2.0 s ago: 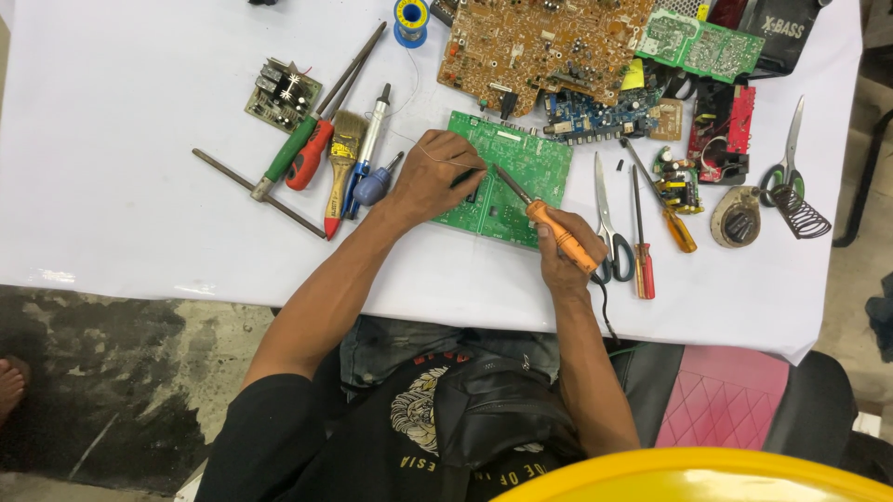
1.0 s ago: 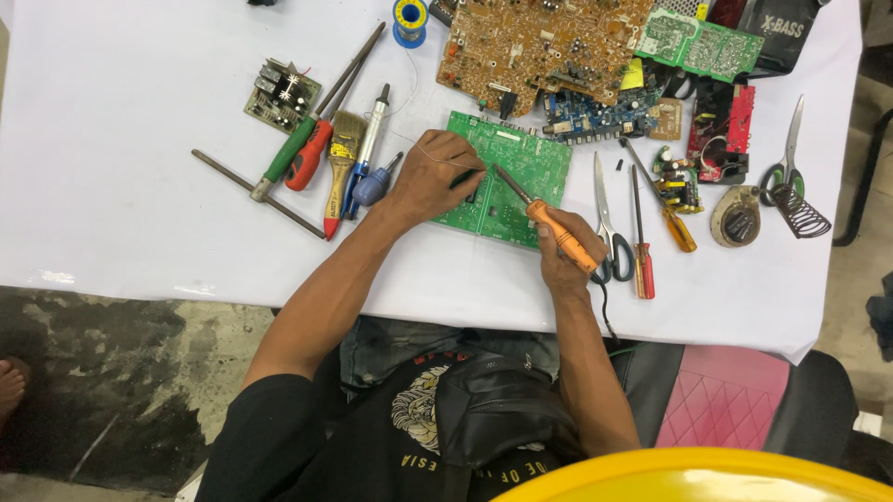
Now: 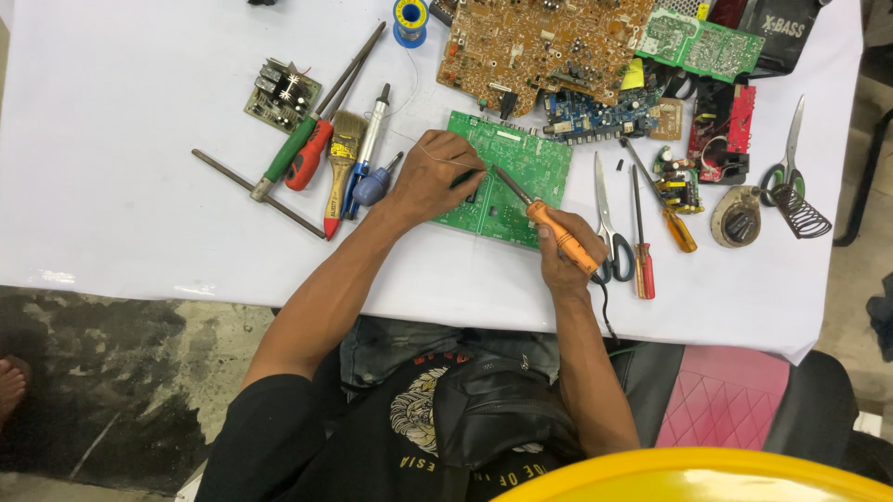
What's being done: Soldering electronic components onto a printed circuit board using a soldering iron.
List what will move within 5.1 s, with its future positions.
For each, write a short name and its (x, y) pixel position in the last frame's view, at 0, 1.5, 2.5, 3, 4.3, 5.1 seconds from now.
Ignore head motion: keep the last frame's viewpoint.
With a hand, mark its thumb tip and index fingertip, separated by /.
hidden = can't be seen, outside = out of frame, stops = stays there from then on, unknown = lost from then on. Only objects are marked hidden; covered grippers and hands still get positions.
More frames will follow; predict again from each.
orange-handled soldering iron: (544, 219) (545, 219) (532, 184) (528, 186) (561, 182) (584, 252)
left hand: (484, 173)/(482, 169) (482, 171)/(482, 168) (500, 189)/(500, 185) (501, 184)/(500, 183) (502, 185)/(501, 184) (496, 199)/(497, 196)
right hand: (541, 222)/(545, 212) (543, 222)/(548, 212) (501, 190)/(506, 183) (509, 191)/(503, 191) (538, 197)/(543, 179) (604, 255)/(594, 252)

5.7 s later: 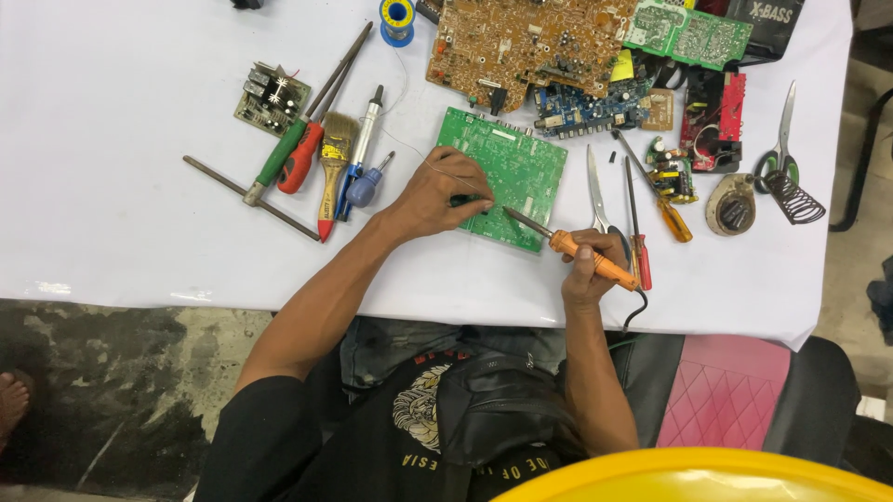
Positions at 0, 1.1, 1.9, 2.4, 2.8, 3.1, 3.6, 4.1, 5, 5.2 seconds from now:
orange-handled soldering iron: (569, 247) (567, 246) (565, 246) (565, 247) (564, 246) (565, 247) (563, 247) (558, 230) (569, 245) (567, 245)
right hand: (586, 247)/(579, 244) (584, 247)/(577, 244) (580, 248)/(574, 243) (580, 248)/(574, 245) (580, 247)/(576, 246) (581, 246)/(576, 245) (578, 249)/(574, 246) (592, 243)/(571, 227) (587, 245)/(578, 246) (583, 245)/(572, 246)

